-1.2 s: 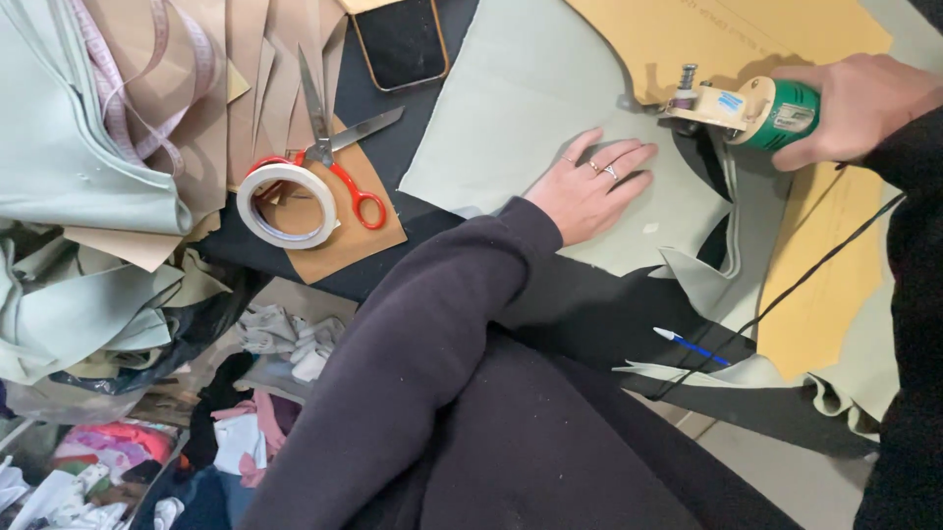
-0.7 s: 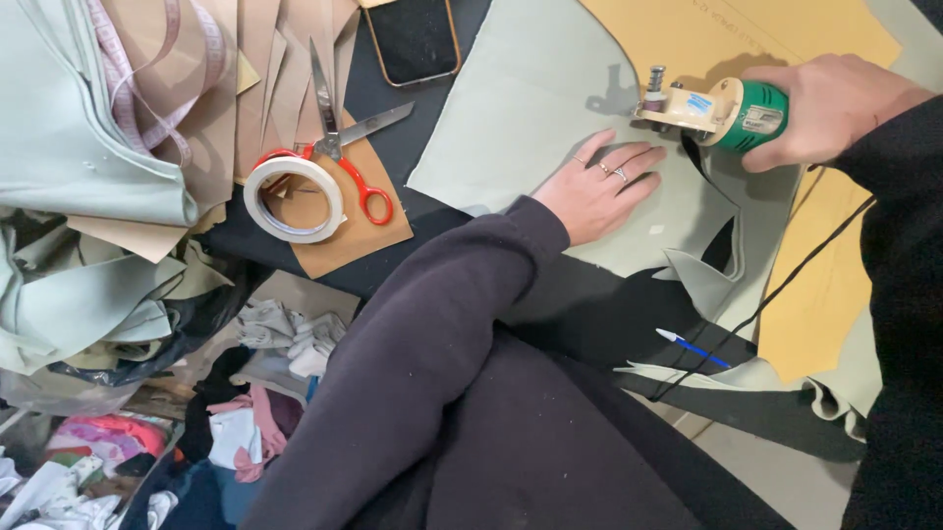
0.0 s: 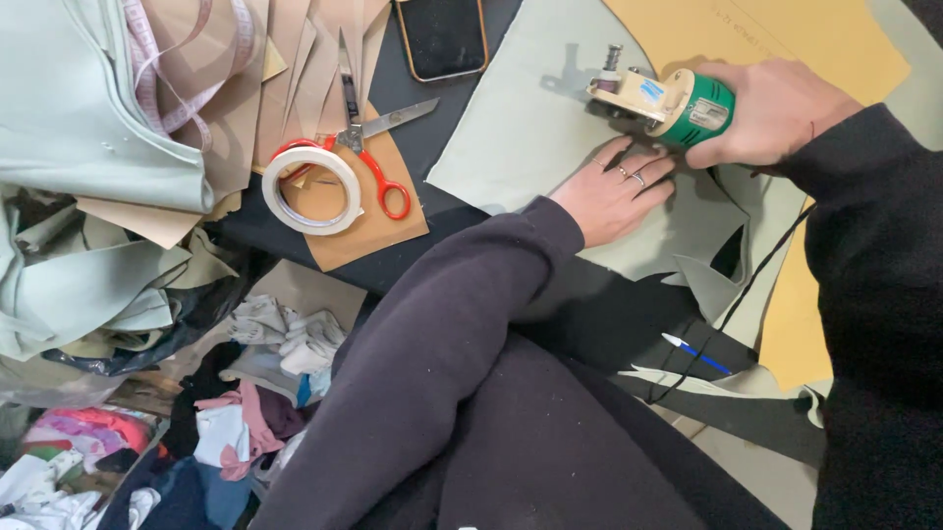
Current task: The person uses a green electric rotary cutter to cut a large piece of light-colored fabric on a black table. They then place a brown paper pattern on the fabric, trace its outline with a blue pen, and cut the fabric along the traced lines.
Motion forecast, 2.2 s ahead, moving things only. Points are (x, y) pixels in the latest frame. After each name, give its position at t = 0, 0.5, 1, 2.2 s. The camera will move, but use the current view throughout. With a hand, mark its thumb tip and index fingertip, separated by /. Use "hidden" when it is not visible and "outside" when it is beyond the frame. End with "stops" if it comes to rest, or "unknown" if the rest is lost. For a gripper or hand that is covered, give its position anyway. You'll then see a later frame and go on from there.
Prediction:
green electric rotary cutter: (667, 105) (623, 85) (575, 65) (707, 356)
left hand: (643, 208)/(667, 182) (639, 208)/(662, 183) (630, 215)/(656, 194) (524, 289)/(545, 274)
right hand: (696, 160)/(692, 77) (652, 146)/(648, 62) (603, 131)/(605, 64) (713, 400)/(721, 346)

